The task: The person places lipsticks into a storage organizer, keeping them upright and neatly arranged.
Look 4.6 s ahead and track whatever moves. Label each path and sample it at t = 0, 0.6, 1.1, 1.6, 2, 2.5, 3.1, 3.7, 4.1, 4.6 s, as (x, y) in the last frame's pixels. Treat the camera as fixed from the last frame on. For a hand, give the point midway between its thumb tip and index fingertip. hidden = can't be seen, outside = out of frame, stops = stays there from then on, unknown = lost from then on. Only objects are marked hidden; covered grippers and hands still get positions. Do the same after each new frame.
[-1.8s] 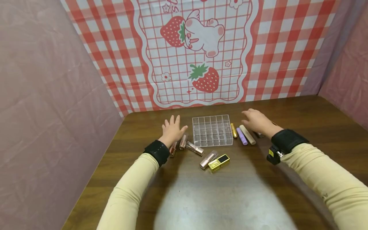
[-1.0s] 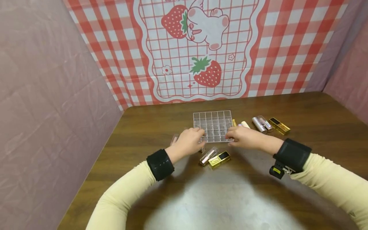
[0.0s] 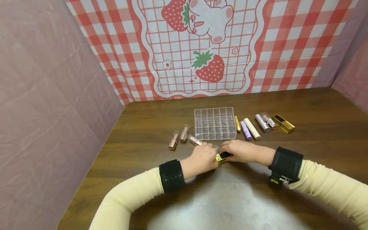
gold and black square lipstick: (223, 157) (220, 130) (211, 110) (202, 102) (199, 105) (197, 107) (198, 109) (205, 104) stops
left hand: (216, 160) (213, 136) (206, 115) (200, 111) (195, 119) (197, 123) (198, 124) (197, 122) (199, 121) (200, 121)
right hand: (227, 157) (225, 132) (216, 109) (205, 97) (201, 101) (201, 106) (200, 107) (204, 81) (252, 74) (270, 109)

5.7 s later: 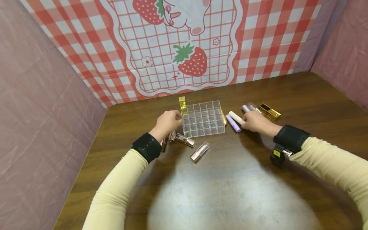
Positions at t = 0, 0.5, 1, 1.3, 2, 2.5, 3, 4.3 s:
cream lipstick tube: (238, 119) (233, 103) (209, 107) (206, 108) (199, 100) (191, 99) (190, 107) (190, 106)
left hand: (185, 119) (187, 112) (203, 106) (202, 109) (195, 98) (196, 90) (194, 98) (175, 102)
right hand: (247, 126) (242, 106) (221, 108) (216, 108) (221, 105) (224, 106) (226, 107) (237, 113)

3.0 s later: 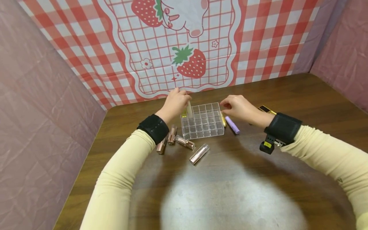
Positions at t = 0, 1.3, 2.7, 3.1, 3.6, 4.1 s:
purple lipstick tube: (232, 125) (232, 125) (234, 109) (214, 100) (194, 101) (195, 107)
left hand: (193, 100) (174, 104) (169, 120) stops
right hand: (225, 109) (236, 114) (228, 102) (210, 90) (194, 95) (195, 102)

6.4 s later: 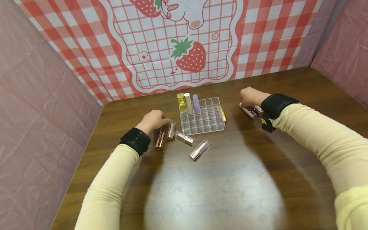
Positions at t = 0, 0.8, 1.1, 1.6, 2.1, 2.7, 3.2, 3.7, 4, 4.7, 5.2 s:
silver lipstick tube: (248, 111) (244, 113) (242, 107) (236, 97) (217, 91) (201, 97) stops
right hand: (246, 105) (241, 105) (240, 98) (236, 90) (217, 84) (203, 91) (204, 89) (204, 90) (204, 90) (224, 82) (229, 85)

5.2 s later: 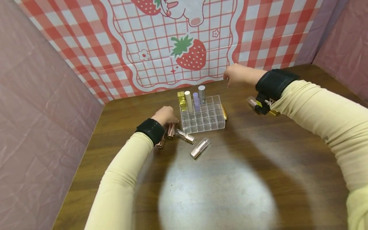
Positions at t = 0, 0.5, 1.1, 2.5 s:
rose gold lipstick with clear cap: (171, 130) (171, 121) (174, 89) (212, 95)
left hand: (178, 120) (175, 110) (178, 81) (217, 91)
right hand: (229, 83) (230, 83) (234, 86) (248, 87)

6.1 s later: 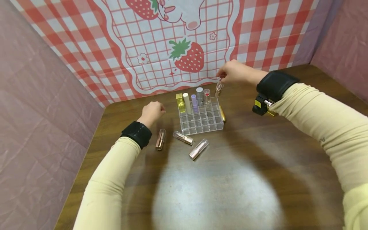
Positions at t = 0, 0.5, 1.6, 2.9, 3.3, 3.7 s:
rose gold lipstick with clear cap: (219, 88) (215, 95) stops
rose gold lipstick with clear cap: (160, 140) (160, 140) (160, 139) (167, 120) (177, 110) (182, 107)
left hand: (168, 112) (165, 114) (167, 128) (171, 112) (181, 102) (186, 101)
right hand: (222, 80) (217, 89) (218, 86) (224, 87) (227, 88) (228, 89)

